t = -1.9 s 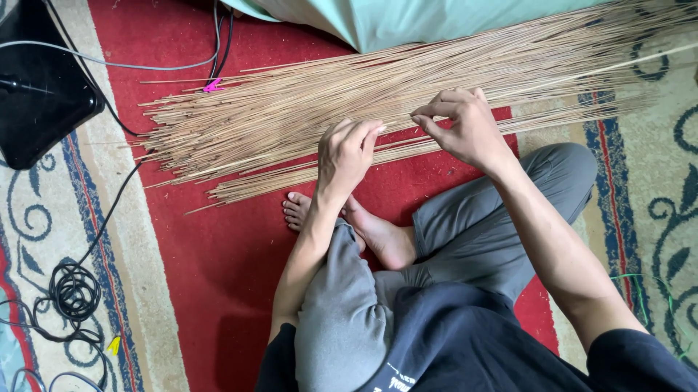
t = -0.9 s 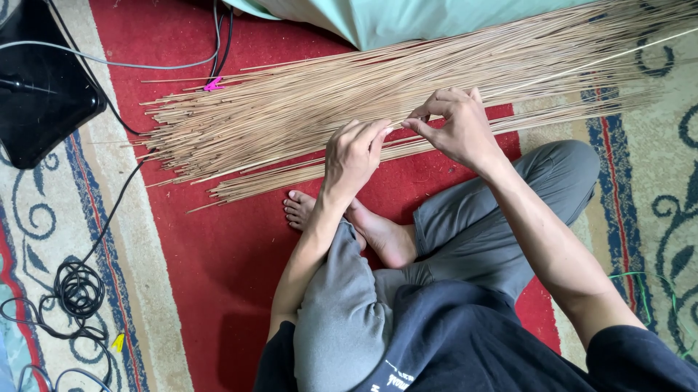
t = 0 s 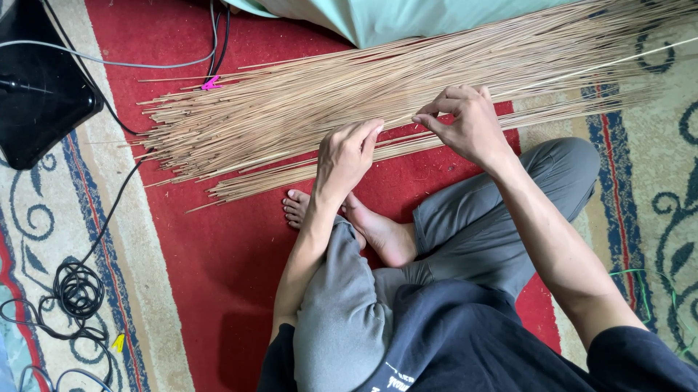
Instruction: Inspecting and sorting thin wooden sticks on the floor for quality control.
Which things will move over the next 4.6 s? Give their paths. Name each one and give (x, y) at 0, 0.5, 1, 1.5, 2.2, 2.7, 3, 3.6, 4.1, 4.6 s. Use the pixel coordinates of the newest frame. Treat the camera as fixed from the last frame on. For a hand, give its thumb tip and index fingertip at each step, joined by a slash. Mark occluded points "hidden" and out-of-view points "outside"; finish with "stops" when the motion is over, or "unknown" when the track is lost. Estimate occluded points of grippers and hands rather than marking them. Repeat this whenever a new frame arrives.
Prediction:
left hand: (378, 130)/(384, 126) (377, 130)/(383, 128) (374, 125)/(380, 120) (386, 131)/(391, 126) (388, 130)/(389, 132) (386, 131)/(386, 133) (386, 129)/(387, 131) (388, 131)/(382, 135) (386, 129)/(386, 131) (391, 130)/(400, 124)
right hand: (418, 119)/(421, 116) (419, 119)/(423, 117) (416, 123)/(419, 120) (418, 125)/(413, 118) (415, 122)/(413, 121) (414, 124)/(412, 123) (414, 123)/(412, 123) (412, 122)/(409, 122) stops

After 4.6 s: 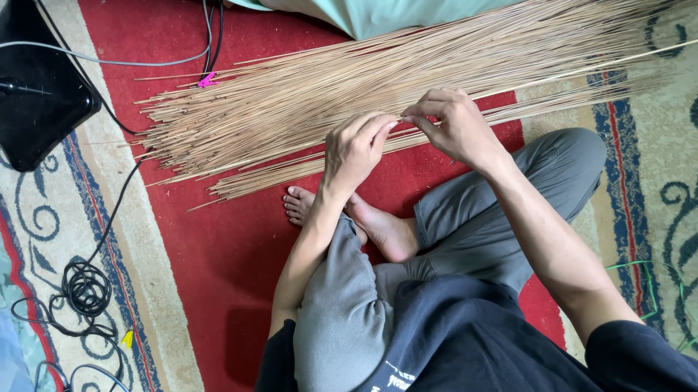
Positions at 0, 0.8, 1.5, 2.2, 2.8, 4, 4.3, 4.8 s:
left hand: (388, 126)/(397, 119) (377, 125)/(376, 118) (365, 125)/(367, 121) (360, 128)/(364, 125) (360, 131)/(362, 134) (355, 130)/(361, 131) (354, 126)/(359, 126) (356, 129)/(357, 132)
right hand: (408, 120)/(402, 118) (430, 107)/(424, 106) (412, 110)/(409, 111) (410, 114)/(407, 116) stops

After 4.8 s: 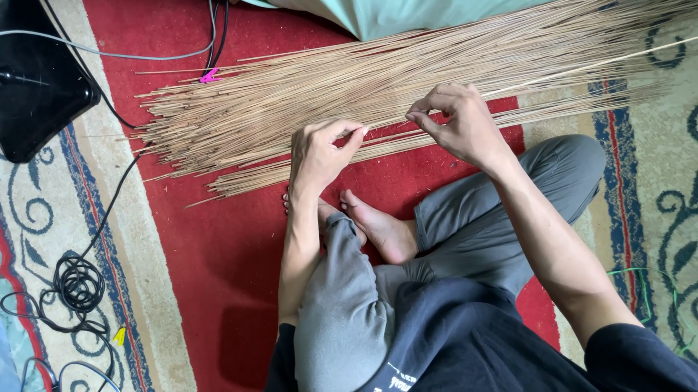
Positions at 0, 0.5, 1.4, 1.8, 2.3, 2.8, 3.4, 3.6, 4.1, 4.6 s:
thin wooden stick: (436, 109) (436, 108) (441, 113) (442, 111) (441, 112) (442, 112) (437, 99) (435, 90) (421, 97) (428, 102)
left hand: (363, 129)/(363, 132) (363, 129)/(359, 136) (370, 121)/(368, 123) (367, 123)/(364, 126) (386, 125)/(394, 121) (375, 132)/(381, 128) (364, 130)/(370, 127) (357, 132)/(364, 128) (368, 134)/(372, 131) (362, 137)/(368, 134)
right hand: (412, 116)/(411, 116) (408, 118)/(408, 117) (411, 116)/(409, 115) (410, 119)/(407, 118) (400, 120)/(399, 121) (395, 126)/(394, 127) (403, 113)/(403, 116) (408, 106)/(407, 112) (406, 106)/(409, 110) (398, 114)/(403, 121)

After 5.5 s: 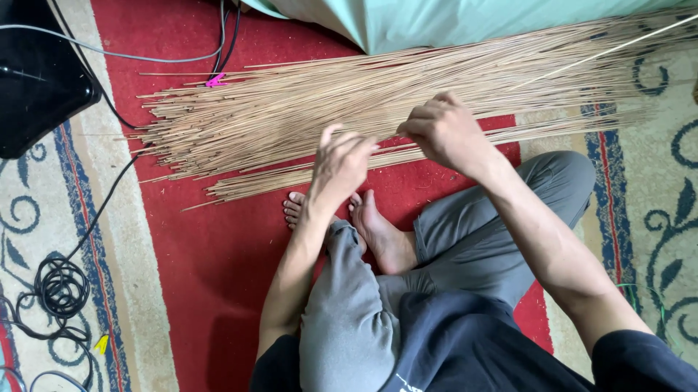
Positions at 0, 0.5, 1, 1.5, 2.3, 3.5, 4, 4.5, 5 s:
thin wooden stick: (436, 120) (427, 126) (422, 124) (399, 142) (394, 140) hidden hidden hidden hidden
left hand: (373, 147)/(376, 143) (359, 152)/(366, 149) (329, 149)/(332, 145) (366, 149)/(368, 145) (341, 151)/(341, 163) (381, 156)/(386, 154) (363, 168)/(363, 162) (365, 170)/(366, 163) (366, 155)/(355, 125)
right hand: (404, 133)/(406, 135) (390, 144)/(392, 145) (433, 126)/(434, 127) (430, 131)/(428, 133) (511, 107)/(506, 107) (455, 144)/(451, 142) (446, 156)/(441, 147) (449, 153)/(442, 148) (438, 158)/(440, 144)

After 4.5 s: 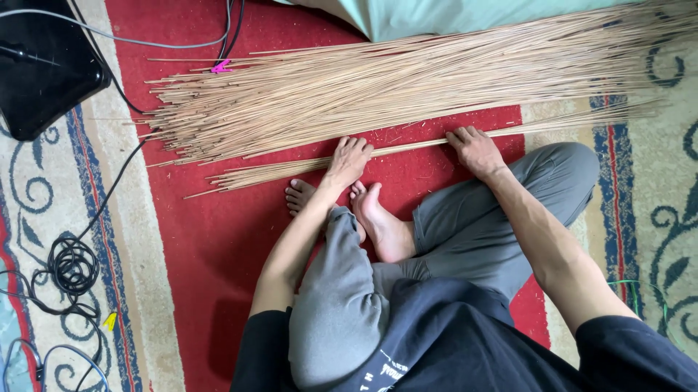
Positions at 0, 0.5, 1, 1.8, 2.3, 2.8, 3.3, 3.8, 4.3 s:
thin wooden stick: hidden hidden hidden hidden hidden (419, 88) (431, 100) (428, 101) (436, 92)
left hand: (369, 158)/(369, 151) (369, 142)/(359, 112) (362, 131)/(347, 103) (335, 102)/(336, 112) (335, 103)/(338, 110) (355, 104)/(358, 93) (401, 110)/(409, 104) (411, 109)/(415, 104) (407, 107)/(417, 102)
right hand: (454, 142)/(447, 137) (443, 146)/(445, 132) (444, 146)/(446, 133) (452, 140)/(459, 122) (468, 92)/(451, 49) (451, 88)/(437, 79) (440, 95)/(429, 91) (428, 102)/(416, 97) (457, 88)/(445, 87)

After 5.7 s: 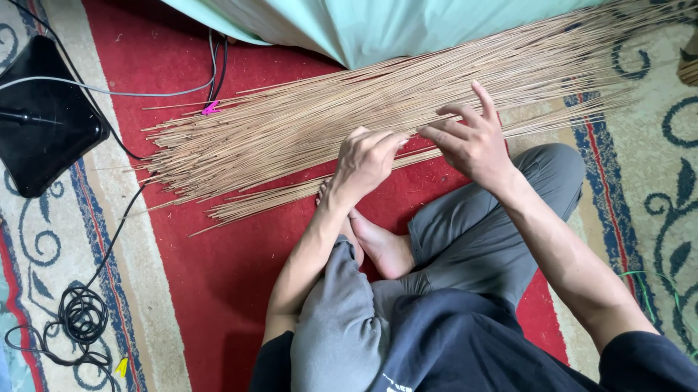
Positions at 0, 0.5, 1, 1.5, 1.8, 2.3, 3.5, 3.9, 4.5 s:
thin wooden stick: (409, 134) (406, 136) (401, 138) (400, 137) (399, 137) (405, 136) (409, 124) (409, 122) (399, 118)
left hand: (401, 142)/(410, 137) (399, 141)/(406, 135) (389, 145)/(397, 144) (391, 145)/(399, 144) (382, 148)/(389, 145) (385, 148)/(392, 145) (382, 140)/(389, 134) (377, 142)/(382, 138) (375, 139)/(379, 139)
right hand: (434, 130)/(420, 131) (421, 130)/(408, 130) (401, 137)/(400, 135) (413, 137)/(404, 139) (422, 128)/(415, 127) (411, 137)/(407, 137) (404, 131)/(390, 127) (410, 121)/(401, 125) (429, 98)/(406, 104)

